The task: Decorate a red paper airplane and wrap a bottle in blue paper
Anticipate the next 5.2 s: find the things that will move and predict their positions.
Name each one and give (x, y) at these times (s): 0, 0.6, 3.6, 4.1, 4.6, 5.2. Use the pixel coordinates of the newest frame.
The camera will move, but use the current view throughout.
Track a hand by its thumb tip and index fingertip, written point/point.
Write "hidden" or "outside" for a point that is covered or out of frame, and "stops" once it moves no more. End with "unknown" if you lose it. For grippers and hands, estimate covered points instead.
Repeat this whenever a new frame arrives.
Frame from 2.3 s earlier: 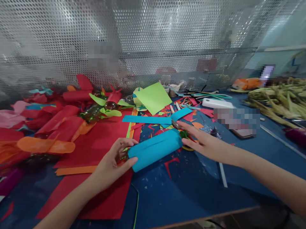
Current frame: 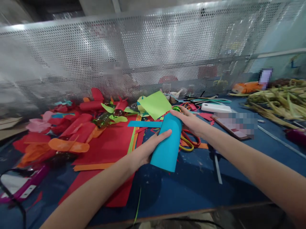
green bottle wrapped in blue paper: (168, 141) (167, 142) (160, 135) (160, 131) (157, 125) (161, 125)
left hand: (175, 129)/(171, 132) (179, 138)/(170, 131) unknown
right hand: (167, 111)/(170, 107) (168, 111)/(168, 109) (173, 138)/(168, 132) (173, 131)/(166, 134) (182, 120)/(170, 124) (177, 128)/(178, 119)

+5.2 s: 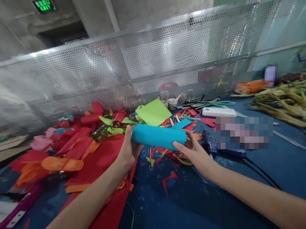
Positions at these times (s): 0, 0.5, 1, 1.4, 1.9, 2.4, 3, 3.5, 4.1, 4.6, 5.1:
green bottle wrapped in blue paper: (157, 137) (156, 137) (156, 135) (158, 137) (153, 143) (151, 144) (152, 145) (155, 144) (157, 145) (154, 154) (153, 150)
left hand: (132, 123)/(138, 123) (126, 123)/(137, 121) (126, 123)/(126, 123) unknown
right hand: (172, 141)/(177, 128) (173, 141)/(177, 131) (173, 143)/(177, 128) (172, 144)/(177, 128) (170, 148)/(172, 131) (168, 149)/(170, 130) (165, 159)/(169, 125) (166, 155)/(169, 130) (170, 150)/(172, 133) (170, 145)/(169, 137) (171, 139)/(171, 133)

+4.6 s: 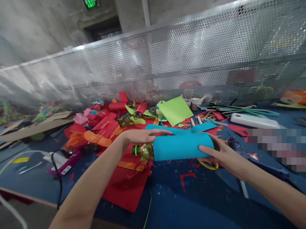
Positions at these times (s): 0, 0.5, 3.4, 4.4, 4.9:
green bottle wrapped in blue paper: (177, 147) (175, 143) (155, 127) (154, 131) (153, 130)
left hand: (159, 139)/(173, 137) (159, 146)/(168, 132) (141, 136)/(147, 132) (142, 136)/(149, 137) (142, 128)/(148, 129)

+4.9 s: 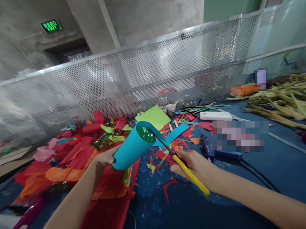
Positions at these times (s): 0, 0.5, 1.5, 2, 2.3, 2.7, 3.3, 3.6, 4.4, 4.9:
green bottle wrapped in blue paper: (133, 147) (135, 149) (135, 148) (135, 148) (135, 148) (136, 140) (139, 139) (141, 140) (138, 139) (135, 140)
scissors with yellow and red handles: (177, 160) (178, 160) (178, 159) (177, 160) (179, 160) (181, 155) stops
thin blue paper offcut strip: hidden (161, 138) (161, 136) (161, 136) (163, 138) (166, 132) (170, 135) (172, 136) (170, 133) (168, 132)
left hand: (120, 148)/(128, 148) (111, 161)/(135, 152) (120, 148)/(128, 148) unknown
right hand: (164, 170)/(181, 168) (165, 171)/(177, 167) (165, 167)/(179, 165) (164, 168)/(180, 166) (164, 165)/(182, 166) (165, 155)/(184, 163) (166, 154)/(182, 162) (167, 154)/(182, 166) (167, 160)/(183, 164) (165, 157)/(184, 163)

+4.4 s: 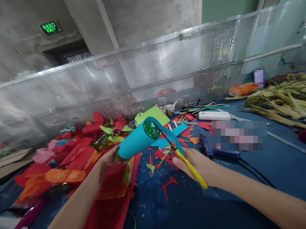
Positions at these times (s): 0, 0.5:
left hand: (121, 150)/(129, 150) (121, 144)/(130, 151)

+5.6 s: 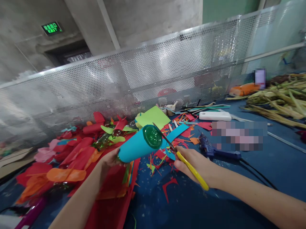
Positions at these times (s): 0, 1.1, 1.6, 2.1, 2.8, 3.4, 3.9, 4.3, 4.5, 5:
green bottle wrapped in blue paper: (139, 144) (138, 145) (138, 145) (136, 147) (148, 145) (162, 144) (162, 146) (159, 148) stops
scissors with yellow and red handles: (180, 156) (179, 157) (179, 158) (179, 160) (181, 164) stops
thin blue paper offcut strip: (166, 150) (162, 157) (162, 157) (154, 168) stops
left hand: (120, 145)/(127, 145) (125, 146)/(131, 149) (124, 144)/(134, 148) (123, 143)/(135, 151) (132, 144)/(140, 142) (143, 144)/(149, 140) (142, 151)/(150, 142) (145, 156)/(150, 144) (144, 159)/(148, 144) (147, 161)/(151, 143)
right hand: (166, 162)/(179, 162) (167, 163)/(179, 161) (167, 166)/(178, 162) (166, 171)/(181, 164) (172, 157)/(166, 137) (172, 141)/(177, 132) (171, 144)/(176, 132) (168, 153)/(173, 131) (167, 156)/(171, 135) (170, 156)/(171, 134)

